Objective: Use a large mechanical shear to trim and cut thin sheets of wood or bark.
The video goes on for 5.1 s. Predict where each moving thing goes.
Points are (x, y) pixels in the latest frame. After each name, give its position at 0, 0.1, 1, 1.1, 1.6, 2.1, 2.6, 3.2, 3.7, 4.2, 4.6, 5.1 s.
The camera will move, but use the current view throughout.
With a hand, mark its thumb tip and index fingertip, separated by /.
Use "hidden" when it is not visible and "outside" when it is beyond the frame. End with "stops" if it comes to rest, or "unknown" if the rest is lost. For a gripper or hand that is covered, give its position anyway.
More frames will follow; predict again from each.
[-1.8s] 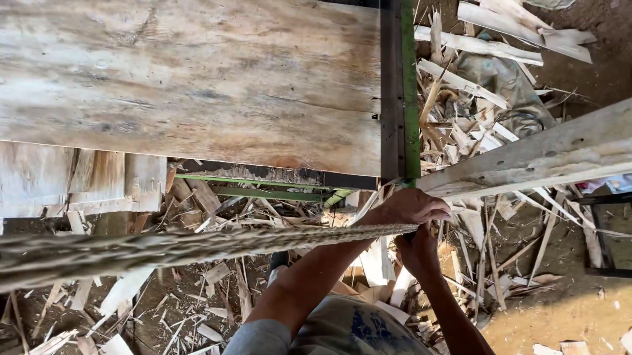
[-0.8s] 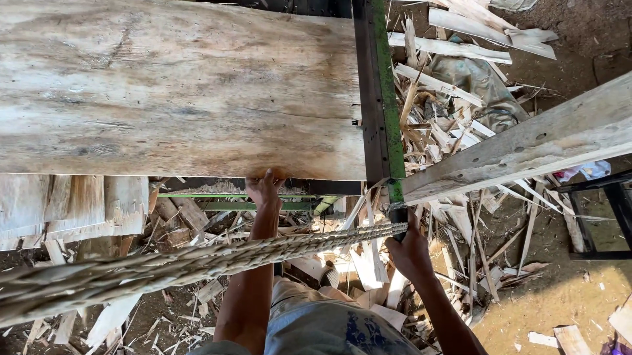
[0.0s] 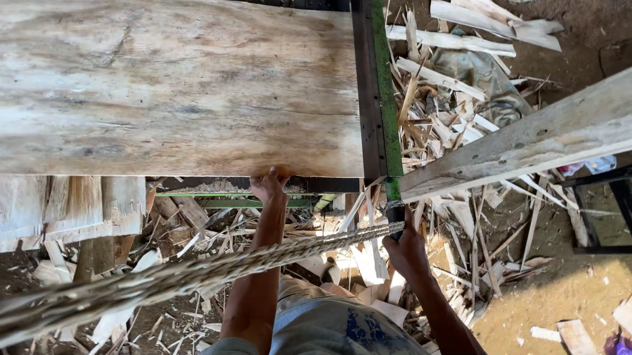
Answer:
large wood veneer sheet: (168, 87) (169, 89) (217, 94) (227, 96) (193, 107) (198, 114) (195, 113) (195, 108) (191, 103) (189, 104) (181, 93) (175, 72)
green shear blade lever with black handle: (378, 97) (377, 98) (384, 77) (386, 76) (388, 76) (391, 79) (391, 81) (392, 78) (388, 78) (385, 74) (393, 82) (392, 89)
left hand: (274, 167)/(262, 165) (274, 169)/(262, 167) (284, 186)/(275, 182) (310, 179)/(304, 174) (240, 183)/(244, 186) (239, 188)/(236, 185) (232, 187)/(224, 184) (233, 186)/(223, 185) (236, 187)/(229, 187) (232, 189)/(223, 190) (247, 177)/(227, 177) (243, 168)/(231, 170)
right hand: (388, 239)/(409, 205) (387, 238)/(405, 202) (381, 231)/(402, 199) (385, 230)/(406, 198) (394, 231)/(409, 199) (401, 235)/(417, 200) (403, 236)/(418, 199) (405, 236)/(420, 198) (403, 231)/(417, 197) (402, 232)/(417, 196) (404, 233)/(422, 196) (394, 231)/(413, 197)

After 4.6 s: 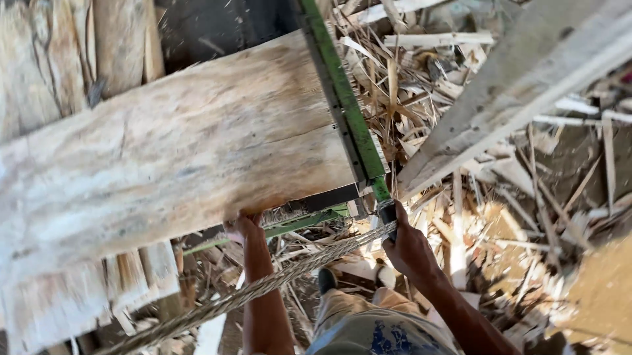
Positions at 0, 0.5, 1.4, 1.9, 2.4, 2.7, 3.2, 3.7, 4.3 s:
large wood veneer sheet: (163, 153) (151, 138) (149, 124) (154, 118) (162, 118) (163, 129) (163, 94) (152, 120) (152, 120)
green shear blade lever with black handle: (339, 94) (343, 98) (334, 89) (324, 93) (319, 91) (312, 95) (339, 97) (315, 92) (333, 91)
left hand: (242, 211)/(226, 214) (234, 204)/(227, 207) (203, 168)/(206, 170) (200, 156)/(206, 160) (222, 166)/(219, 177) (243, 160)/(245, 162) (261, 140)/(253, 139) (296, 180)/(293, 171) (423, 234)/(406, 222)
right hand: (388, 241)/(399, 199) (380, 239)/(393, 200) (378, 251)/(398, 212) (375, 258)/(391, 218) (370, 255)/(384, 211) (365, 254)/(380, 212) (363, 253)/(379, 212) (365, 255)/(379, 211) (380, 245)/(386, 241)

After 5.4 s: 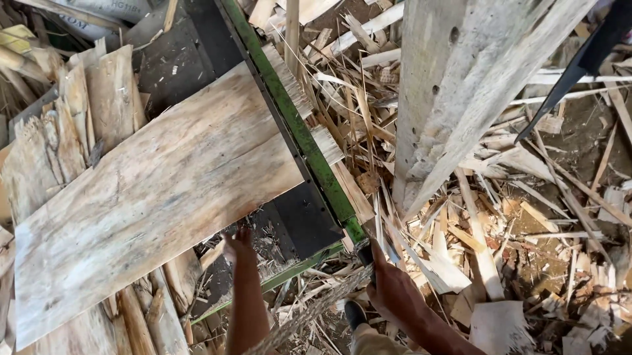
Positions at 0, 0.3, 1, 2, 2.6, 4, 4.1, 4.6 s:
large wood veneer sheet: (158, 202) (173, 198) (178, 193) (140, 179) (147, 173) (172, 185) (149, 184) (149, 184)
green shear blade lever with black handle: (288, 130) (290, 122) (279, 120) (272, 139) (269, 139) (282, 105) (279, 107) (285, 118)
left hand: (220, 232)/(229, 228) (222, 226)/(229, 225) (225, 227)/(231, 225) (247, 188)/(243, 192) (255, 188)/(250, 187) (251, 203)/(250, 203) (230, 212)/(229, 211) (415, 218)/(430, 204)
right hand: (374, 286)/(377, 239) (376, 289)/(381, 236) (382, 283)/(383, 234) (366, 268)/(372, 225) (364, 268)/(368, 226) (373, 258)/(373, 215) (372, 260)/(373, 216) (386, 250)/(395, 242)

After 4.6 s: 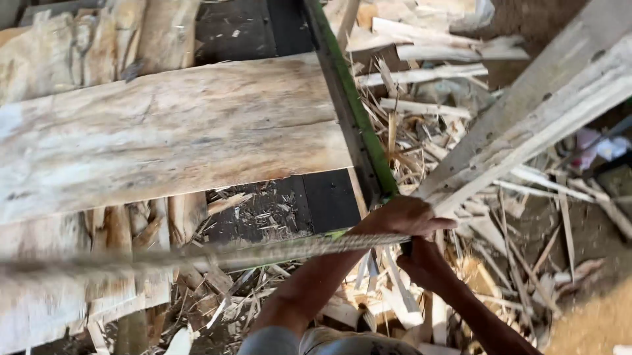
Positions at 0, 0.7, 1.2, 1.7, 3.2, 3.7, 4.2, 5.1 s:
large wood veneer sheet: (170, 133) (170, 133) (170, 133) (170, 133) (218, 212) (223, 221) (201, 252) outside
green shear blade lever with black handle: (352, 108) (320, 144) (305, 110) (275, 112) (349, 174) stops
left hand: (437, 234)/(450, 226) (447, 237)/(433, 234) (437, 218)/(407, 228) (327, 188)/(345, 184) (204, 312)/(211, 308) (212, 316)/(209, 311) outside outside
right hand: (401, 259)/(409, 254) (390, 260)/(396, 256) (392, 245)/(396, 242) (384, 255)/(391, 229) (366, 232)/(380, 207) (360, 218)/(374, 196) (364, 257)/(366, 248) outside

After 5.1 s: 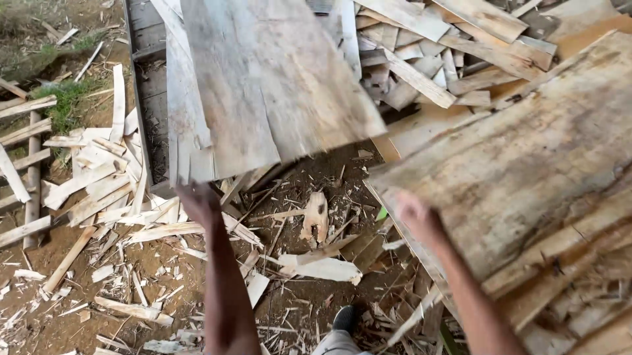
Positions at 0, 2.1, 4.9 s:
right hand: (402, 207)/(400, 193) outside outside

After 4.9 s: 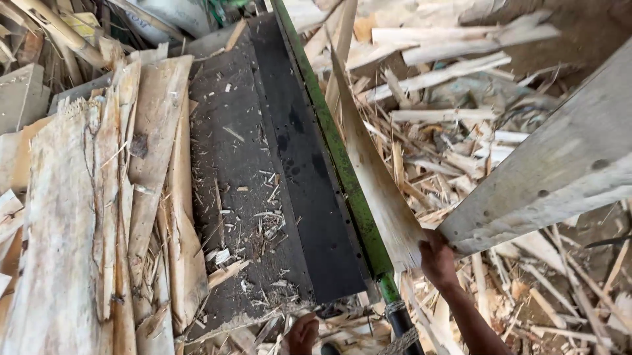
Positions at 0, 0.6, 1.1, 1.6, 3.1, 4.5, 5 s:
green shear blade lever with black handle: (334, 158) (334, 158) (340, 152) (346, 164) (349, 178) (345, 184) (344, 177)
narrow tapered veneer strip: (375, 177) (306, 146) (280, 222) (262, 244) (264, 222) (286, 213) (264, 221)
left hand: (310, 340)/(310, 329) (306, 232)/(285, 203) (265, 309)/(258, 286) (230, 346)/(226, 344) (183, 274)/(186, 275) (206, 250)/(205, 250) (230, 273)/(215, 274)
right hand: (423, 243)/(422, 228) (356, 228)/(348, 209) (391, 268)/(390, 248) (403, 309)/(415, 284) (391, 353)/(397, 296) (387, 336)/(390, 306) (391, 340)/(397, 327)

